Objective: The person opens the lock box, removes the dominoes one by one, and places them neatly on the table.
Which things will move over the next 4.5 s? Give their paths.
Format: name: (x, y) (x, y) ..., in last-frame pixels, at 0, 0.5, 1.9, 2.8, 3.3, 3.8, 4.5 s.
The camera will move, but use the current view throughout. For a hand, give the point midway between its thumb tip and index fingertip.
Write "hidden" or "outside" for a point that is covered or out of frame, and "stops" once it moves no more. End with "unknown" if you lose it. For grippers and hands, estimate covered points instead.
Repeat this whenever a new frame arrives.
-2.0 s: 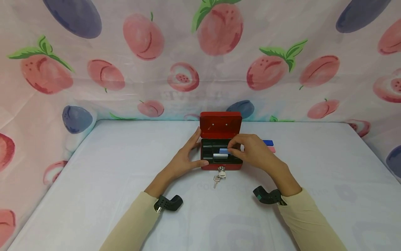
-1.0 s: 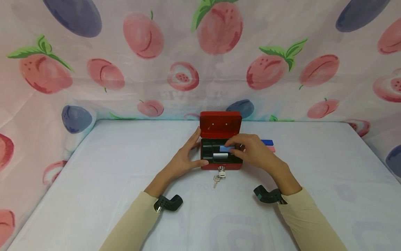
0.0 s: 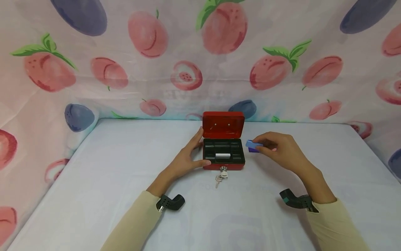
light blue domino: (253, 144) (262, 153) (257, 157) stops
right hand: (256, 147) (265, 155) (260, 156) stops

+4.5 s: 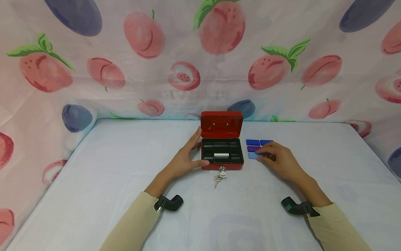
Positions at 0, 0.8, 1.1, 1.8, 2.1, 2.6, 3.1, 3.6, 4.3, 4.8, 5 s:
right hand: (258, 157) (258, 156) (258, 156) (258, 157) (258, 156) (258, 156) (258, 156) (258, 156) (258, 154) (245, 149) (238, 148)

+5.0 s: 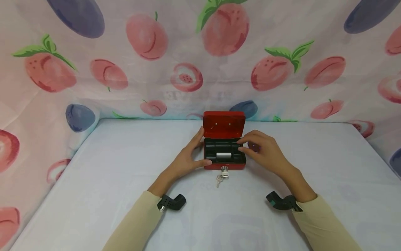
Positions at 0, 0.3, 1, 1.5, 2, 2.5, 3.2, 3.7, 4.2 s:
right hand: (241, 148) (234, 149) (228, 157) stops

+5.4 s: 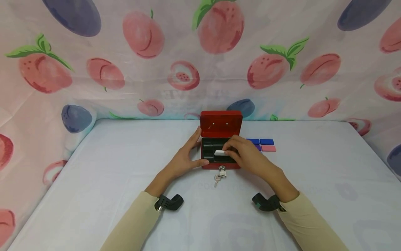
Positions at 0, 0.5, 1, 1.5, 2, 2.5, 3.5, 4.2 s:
white domino: (221, 153) (223, 151) (226, 150) (227, 150) (228, 149) (227, 149) (243, 141) (264, 147)
right hand: (226, 153) (227, 151) (230, 151) (231, 151) (230, 151) (230, 151) (247, 142) (269, 147)

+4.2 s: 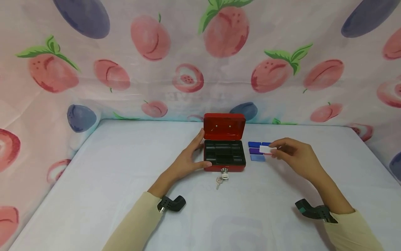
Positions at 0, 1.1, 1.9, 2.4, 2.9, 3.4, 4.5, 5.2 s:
white domino: (267, 150) (274, 159) (275, 159) (275, 159) (275, 158) stops
right hand: (272, 150) (279, 157) stops

